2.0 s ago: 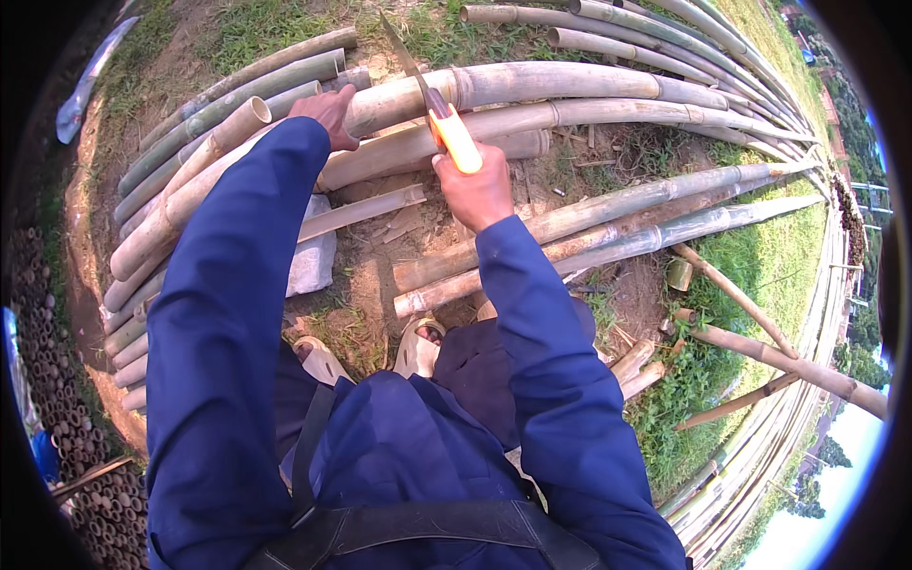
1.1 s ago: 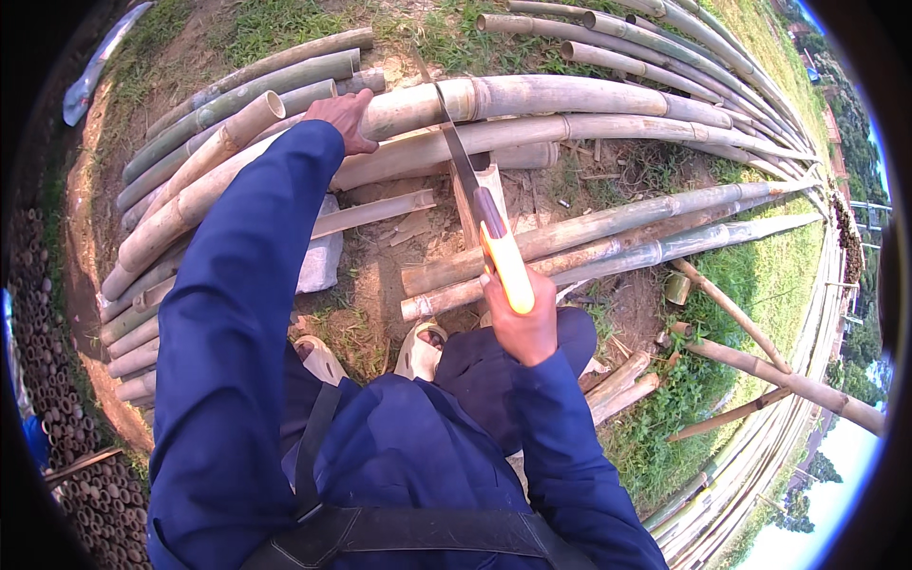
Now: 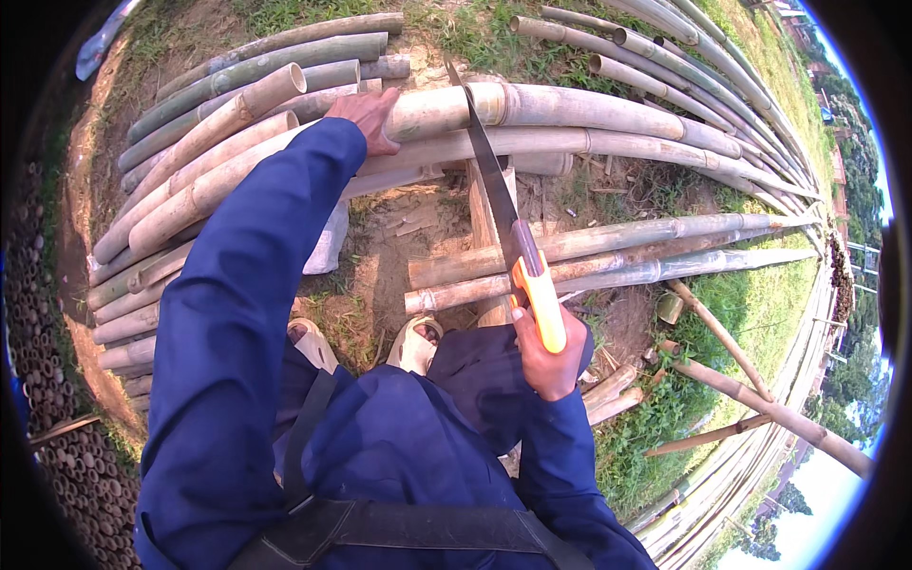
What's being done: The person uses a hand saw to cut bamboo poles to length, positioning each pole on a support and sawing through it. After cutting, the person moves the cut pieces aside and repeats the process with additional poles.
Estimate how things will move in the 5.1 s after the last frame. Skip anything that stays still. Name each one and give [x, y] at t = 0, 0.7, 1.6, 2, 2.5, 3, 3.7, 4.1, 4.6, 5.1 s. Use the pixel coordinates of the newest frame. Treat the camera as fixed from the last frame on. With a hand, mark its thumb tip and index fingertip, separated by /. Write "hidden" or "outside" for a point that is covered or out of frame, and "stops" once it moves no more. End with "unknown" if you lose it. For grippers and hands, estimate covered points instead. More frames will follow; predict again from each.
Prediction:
hand saw with orange handle: [510, 222] [519, 195] [513, 223] [581, 252] [599, 275] [676, 319] [691, 355] [693, 380] [690, 370] [702, 350]
short thick pale bamboo section: [271, 151] [261, 173] [163, 223] [206, 172] stops
long thick pale bamboo pole: [616, 113] [616, 113] [616, 113] [616, 113] [616, 113] [616, 113] [616, 113] [598, 119] [616, 110] [672, 127]
thin bamboo measuring stick: [353, 187] [353, 187] [353, 187] [238, 247] [246, 269] [288, 291] [276, 315] stops
left hand: [393, 148]/[387, 106] [387, 172]/[387, 126] [262, 196]/[260, 142] [335, 204]/[331, 188] [315, 212]/[321, 202] [348, 256]/[333, 230] [459, 115]/[428, 69] [451, 97]/[439, 111] [459, 77]/[449, 87] [504, 66]/[479, 80]
right hand: [517, 311]/[522, 293] [538, 309]/[539, 317] [535, 343]/[539, 350] [583, 368]/[579, 381] [585, 385]/[588, 391] [627, 386]/[624, 393] [643, 400]/[650, 404] [634, 417]/[635, 422] [633, 410]/[633, 415] [647, 396]/[645, 403]

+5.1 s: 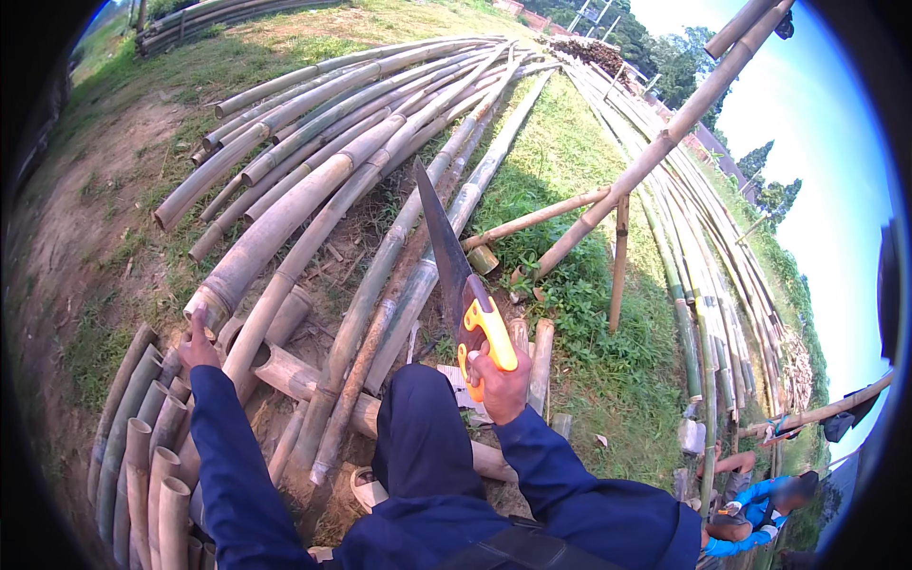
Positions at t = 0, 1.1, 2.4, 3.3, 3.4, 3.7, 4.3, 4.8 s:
hand saw with orange handle: [460, 282] [491, 273] [432, 276] [415, 307] [414, 308] [384, 305] [378, 291] [362, 321]
long thick pale bamboo pole: [289, 214] [313, 251] [241, 311] [239, 324] [238, 325] [237, 323] [243, 315] [216, 375]
left hand: [200, 307]/[205, 326] [256, 389]/[273, 397] [175, 471]/[198, 468] [179, 472]/[200, 475] [179, 472]/[200, 474] [180, 470]/[201, 474] [183, 475]/[202, 475] [200, 479]/[188, 468]
right hand: [473, 353]/[478, 357] [502, 349]/[507, 348] [458, 358]/[464, 367] [444, 376]/[451, 382] [443, 378]/[450, 383] [420, 376]/[429, 383] [418, 365]/[425, 370] [430, 361]/[437, 367]

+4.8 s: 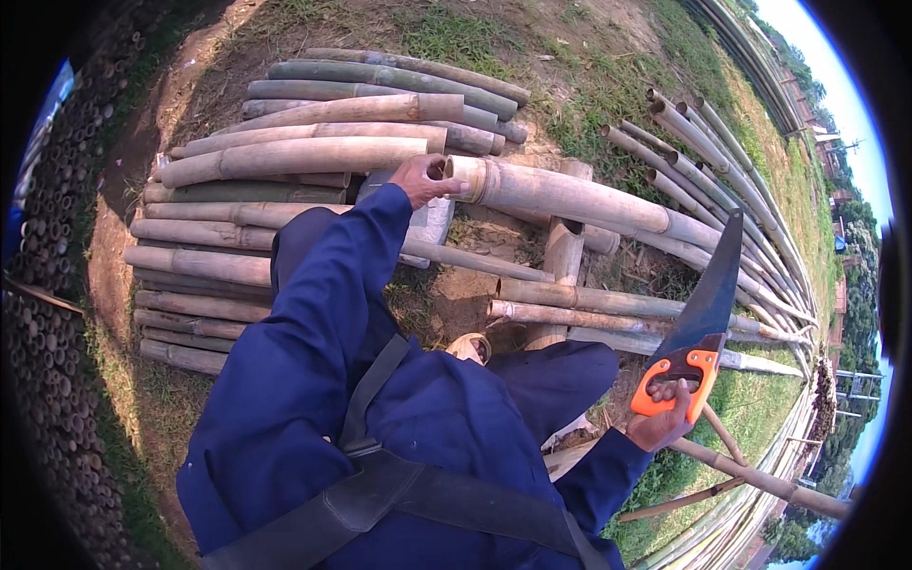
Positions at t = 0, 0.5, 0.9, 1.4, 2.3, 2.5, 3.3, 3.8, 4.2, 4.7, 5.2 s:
hand saw with orange handle: [698, 325] [695, 309] [685, 297] [691, 327] [696, 377] [692, 365] [693, 338] [686, 328] [692, 330] [688, 324] [617, 290]
long thick pale bamboo pole: [598, 201] [525, 173] [493, 166] [530, 180] [526, 191] [494, 211] [493, 221] stops
thin bamboo measuring stick: [413, 247] [413, 247] [413, 247] [413, 247] [413, 247] [413, 247] [365, 241] [382, 231] [406, 204] [410, 180] [416, 191]
left hand: [468, 187]/[451, 169] [338, 153]/[346, 143] [263, 153]/[273, 144] [494, 188]/[501, 143] [498, 207]/[510, 169] [466, 223]/[485, 186] [438, 258]/[439, 248] [427, 251]/[434, 229] [433, 229]/[439, 204] [449, 204]/[447, 171] [446, 215]/[449, 182]
right hand: [684, 382]/[681, 389] [683, 365]/[682, 370] [673, 358]/[675, 363] [671, 380]/[676, 382] [669, 421]/[671, 423] [673, 411]/[672, 414] [679, 391]/[672, 403] [676, 377]/[674, 381] [677, 380]/[672, 390] [669, 388]/[670, 392] [610, 365]/[609, 371]

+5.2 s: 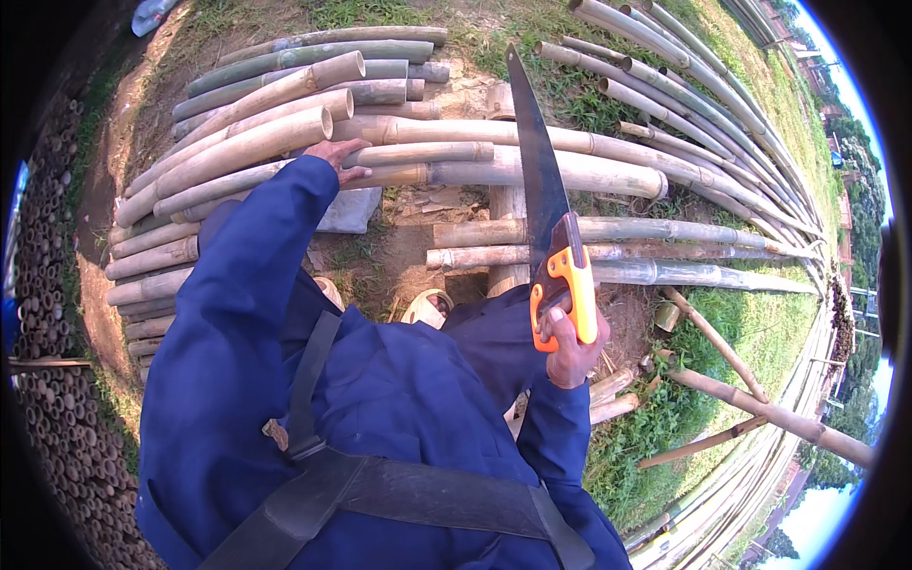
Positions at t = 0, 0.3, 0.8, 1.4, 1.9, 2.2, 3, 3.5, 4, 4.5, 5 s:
hand saw with orange handle: [549, 214] [525, 197] [512, 191] [508, 167] [508, 175] [514, 243] [507, 153] [507, 153] [507, 160] [507, 156] [504, 168]
left hand: [368, 175]/[366, 141] [385, 191]/[385, 125] [384, 193]/[386, 137] [383, 191]/[379, 144] [384, 190]/[376, 147] [381, 193]/[377, 148] [388, 183]/[378, 142] [398, 136]/[377, 139] stops
right hand: [555, 307]/[557, 314] [520, 285]/[525, 279] [505, 273]/[510, 265] [503, 243]/[508, 245] [500, 257]/[507, 251] [511, 329]/[519, 310] [508, 228]/[512, 227] [500, 243]/[504, 234] [503, 246]/[507, 247] [501, 238]/[505, 237] [497, 257]/[501, 257]

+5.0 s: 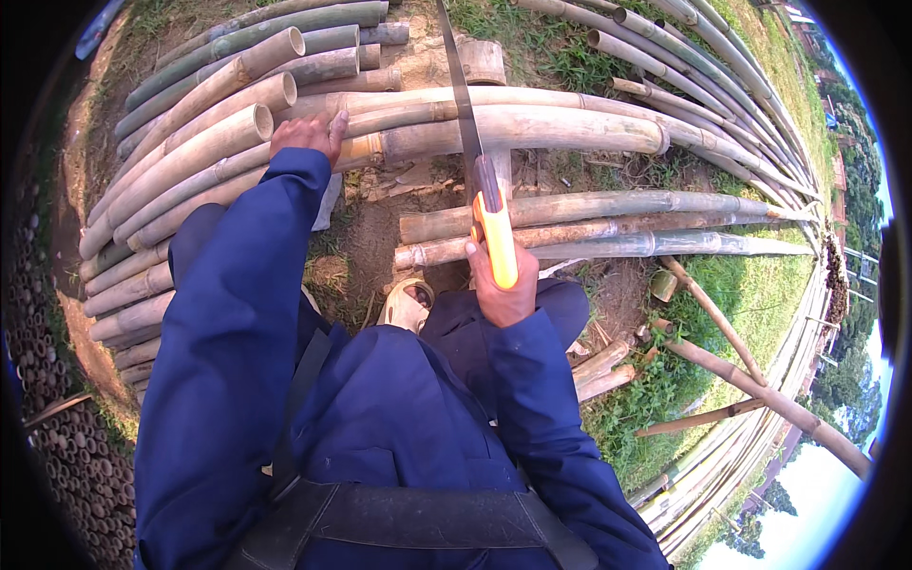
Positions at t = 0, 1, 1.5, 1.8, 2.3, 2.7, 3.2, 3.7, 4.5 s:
hand saw with orange handle: [476, 150] [481, 163] [483, 172] [481, 158] [480, 159] [489, 250] [488, 236] [477, 132] [477, 135]
thin bamboo measuring stick: [285, 141] [284, 147] [282, 147] [288, 145] [288, 143] [286, 146] [287, 146] [276, 157] [268, 247]
left hand: [343, 116]/[321, 127] [357, 116]/[335, 126] [348, 113]/[327, 123] [350, 116]/[327, 124] [348, 113]/[325, 122] [343, 117]/[321, 127] [344, 116]/[320, 127] [346, 135]/[328, 125] [345, 219]/[317, 225]
right hand: [473, 260]/[478, 258] [493, 261]/[493, 270] [486, 284]/[489, 271] [481, 264]/[487, 259] [476, 266]/[482, 263] [487, 355]/[494, 330] [487, 328]/[493, 308] [479, 224]/[481, 222] [481, 221]/[486, 229]

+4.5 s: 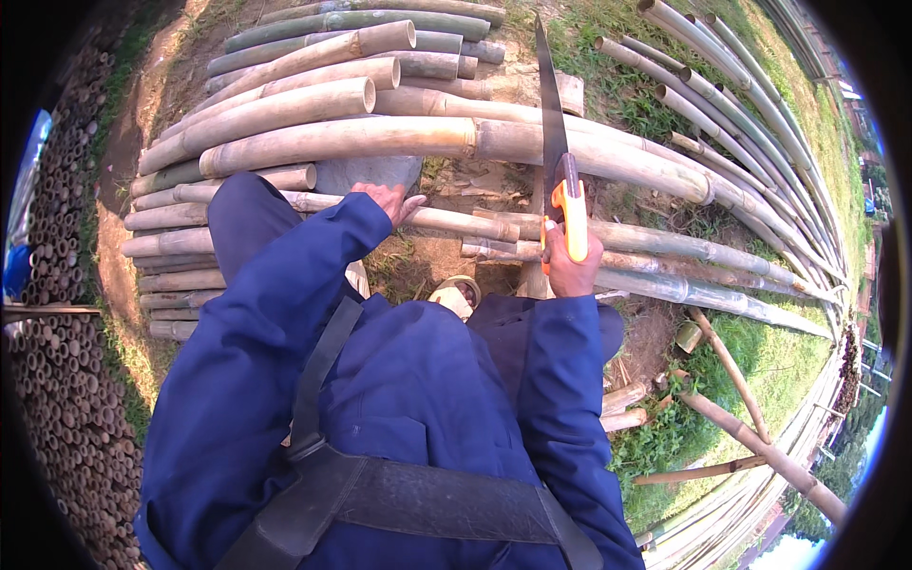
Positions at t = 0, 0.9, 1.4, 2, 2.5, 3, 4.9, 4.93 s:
hand saw with orange handle: [557, 150] [558, 147] [541, 152] [545, 183] [537, 172] [539, 160] [533, 237] [536, 207]
thin bamboo measuring stick: [342, 205] [379, 199] stops
left hand: [419, 201]/[390, 201] [414, 169]/[422, 120] [409, 161]/[415, 119] [420, 164]/[421, 125] [414, 165]/[416, 125] stops
right hand: [547, 225]/[549, 233] [546, 225]/[547, 238] [526, 231]/[528, 234] [524, 273]/[531, 273] [513, 260]/[519, 255] [523, 243]/[528, 247] [521, 317]/[527, 315] [521, 299]/[525, 302]

